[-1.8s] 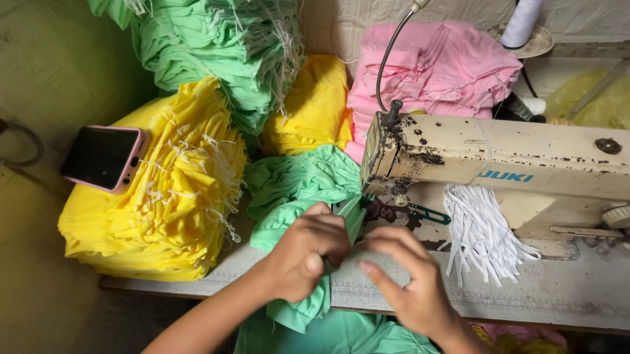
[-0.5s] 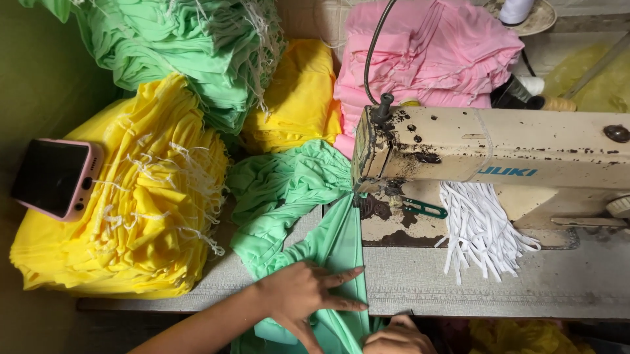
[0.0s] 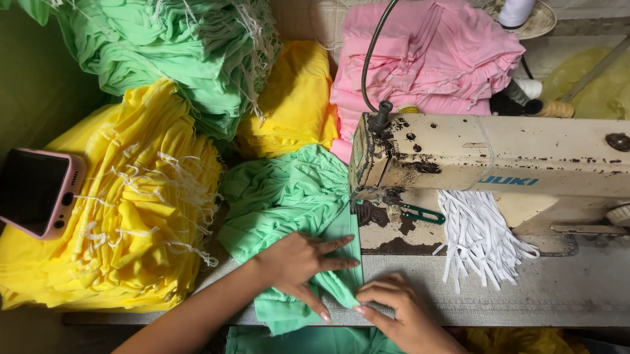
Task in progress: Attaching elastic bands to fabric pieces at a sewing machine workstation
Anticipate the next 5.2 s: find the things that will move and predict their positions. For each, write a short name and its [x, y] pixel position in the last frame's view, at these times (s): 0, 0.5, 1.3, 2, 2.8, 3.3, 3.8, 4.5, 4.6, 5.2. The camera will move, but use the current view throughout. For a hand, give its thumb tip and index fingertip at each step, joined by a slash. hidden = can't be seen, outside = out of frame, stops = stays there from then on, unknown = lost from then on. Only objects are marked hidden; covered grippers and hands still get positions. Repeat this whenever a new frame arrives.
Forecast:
mint green fabric piece: [310, 261] [299, 247] [289, 232] [274, 287] [274, 287] [274, 287] [274, 287] [274, 287] [274, 287] [281, 223]
mint green fabric piece: hidden hidden hidden outside outside outside outside [369, 333] [368, 321] [373, 311]
left hand: [321, 323]/[359, 266] [335, 292]/[351, 232] [378, 270]/[379, 250] [237, 276]/[251, 254] outside/[333, 338] [385, 327]/[383, 329] unknown
right hand: [354, 310]/[353, 306] [355, 282]/[350, 274] [334, 246]/[339, 224] [269, 346]/outside outside [393, 325]/[395, 309] outside [386, 229]/[366, 227] [383, 224]/[363, 221] [472, 212]/[473, 207]

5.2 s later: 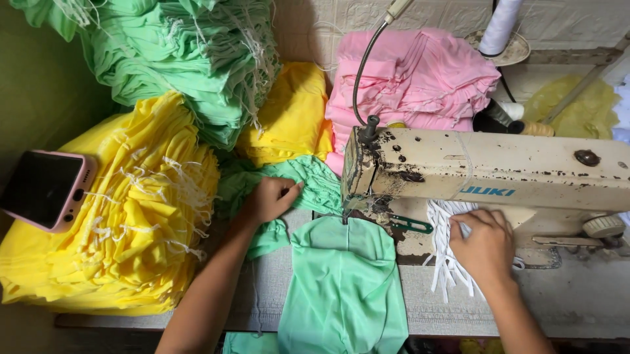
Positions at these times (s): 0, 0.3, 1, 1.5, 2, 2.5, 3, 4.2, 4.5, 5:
mint green fabric piece: [268, 226] [255, 234] stops
white elastic band: hidden [461, 228] [383, 309] [373, 292] [332, 273] [343, 251] [360, 290] [356, 295] [354, 283] [356, 287]
left hand: [300, 185]/[285, 201] [303, 202]/[288, 210] [382, 309]/[375, 299] [347, 292]/[349, 309] [239, 258]/[245, 270] [233, 230]/[237, 227] [349, 273]/[360, 280] [354, 281]/[355, 292] [354, 274]/[351, 291] [356, 274]/[363, 268]
right hand: [453, 224]/[454, 219] [453, 225]/[453, 219] [384, 315]/[379, 300] [395, 301]/[384, 284] [431, 302]/[422, 289] [471, 287]/[470, 282] [375, 283]/[371, 278] [360, 291]/[365, 287] [363, 285]/[366, 281] [366, 272]/[366, 271]

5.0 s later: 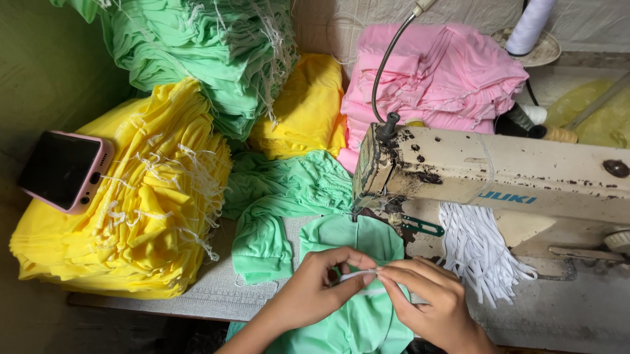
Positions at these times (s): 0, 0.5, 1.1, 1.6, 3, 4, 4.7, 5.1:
mint green fabric piece: [356, 300] [356, 300] [356, 300] [345, 272] [354, 268] [352, 272] [369, 277] [373, 280]
white elastic band: [370, 287] [370, 275] [362, 275] [355, 268] [358, 238] [364, 236] [382, 237] [386, 243]
left hand: [371, 274]/[377, 267] [354, 233]/[358, 233] [348, 236]/[346, 235] [348, 234]/[347, 222] [346, 221]/[346, 219] [349, 225]/[351, 221] [394, 264]/[363, 212] [395, 272]/[363, 219]
right hand: [382, 273]/[382, 272] [369, 240]/[365, 234] [363, 242]/[362, 238] [363, 242]/[362, 236] [385, 240]/[363, 224] [380, 230]/[361, 217] [565, 292]/[578, 254] [554, 291]/[557, 262]

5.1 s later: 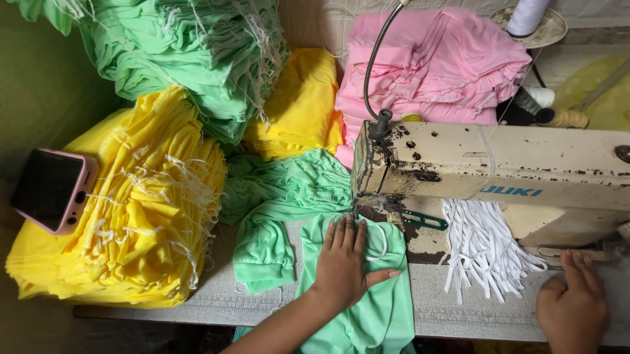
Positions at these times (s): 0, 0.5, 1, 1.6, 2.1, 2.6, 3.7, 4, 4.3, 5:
mint green fabric piece: [364, 293] [363, 289] [338, 278] [310, 264] [309, 268] [313, 269] [298, 267] [285, 273] [289, 264] [306, 267]
white elastic band: [378, 252] [378, 247] [355, 236] [331, 223] [323, 234] [319, 259] [319, 259] hidden hidden hidden
dark green thread snips: [424, 220] [424, 220] [424, 220] [424, 220] [415, 219] [380, 212] [413, 222] stops
left hand: [396, 273]/[362, 220] [396, 265]/[363, 215] [358, 263]/[366, 219] [318, 238]/[354, 226] [321, 246]/[355, 228] [353, 199]/[340, 175] [342, 323]/[324, 293] [300, 336]/[303, 317] [246, 261]/[263, 253] [320, 263]/[321, 238]
right hand: [564, 285]/[567, 255] [553, 280]/[595, 246] [553, 278]/[593, 243] [551, 278]/[592, 243] [432, 239]/[423, 219] [396, 241]/[390, 221] [371, 247]/[368, 229] [318, 251]/[325, 248] [291, 334]/[303, 337] outside

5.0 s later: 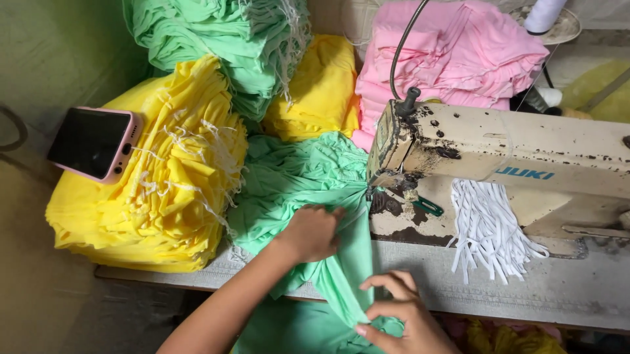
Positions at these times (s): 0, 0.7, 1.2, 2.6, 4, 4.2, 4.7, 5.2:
mint green fabric piece: [325, 241] [324, 247] [350, 273] [330, 235] [309, 216] [313, 215] [342, 257] [331, 253]
white elastic band: hidden hidden [393, 259] hidden hidden hidden [383, 238] [370, 243]
left hand: [337, 239]/[338, 216] [336, 256]/[326, 246] [392, 346]/[378, 320] [363, 305]/[386, 276] [363, 243]/[335, 228] [381, 272]/[339, 260] [389, 335]/[379, 298] [367, 322]/[350, 293]
right hand: [358, 330]/[370, 329] [356, 326]/[364, 328] [424, 321]/[423, 318] [369, 316]/[366, 316] [365, 230]/[365, 229] [350, 303]/[353, 294] [404, 300]/[399, 300] [384, 321]/[380, 325]

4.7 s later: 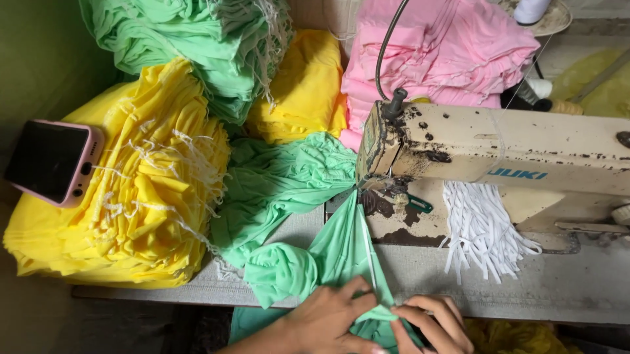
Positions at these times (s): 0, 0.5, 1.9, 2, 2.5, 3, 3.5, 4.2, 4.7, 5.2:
mint green fabric piece: [330, 265] [319, 260] [303, 222] [299, 219] [292, 206] [300, 220] [291, 254] [321, 256] [311, 249] [308, 224]
white elastic band: [368, 251] [356, 250] [350, 263] [349, 252] hidden hidden hidden [364, 271] hidden hidden
left hand: [378, 348]/[369, 305] [356, 332]/[339, 301] [345, 294]/[360, 248] [348, 278]/[358, 237] [360, 256]/[351, 208] [355, 276]/[341, 268] [305, 319]/[340, 299] outside/[337, 304] outside/[367, 303] [328, 310]/[355, 256]
right hand: [394, 309]/[388, 310] [374, 329]/[371, 333] [367, 296]/[367, 294] [364, 283]/[366, 284] [366, 249]/[358, 233] [348, 303]/[354, 289] [381, 284]/[379, 266] outside [362, 346]/outside [352, 299]/[350, 290]

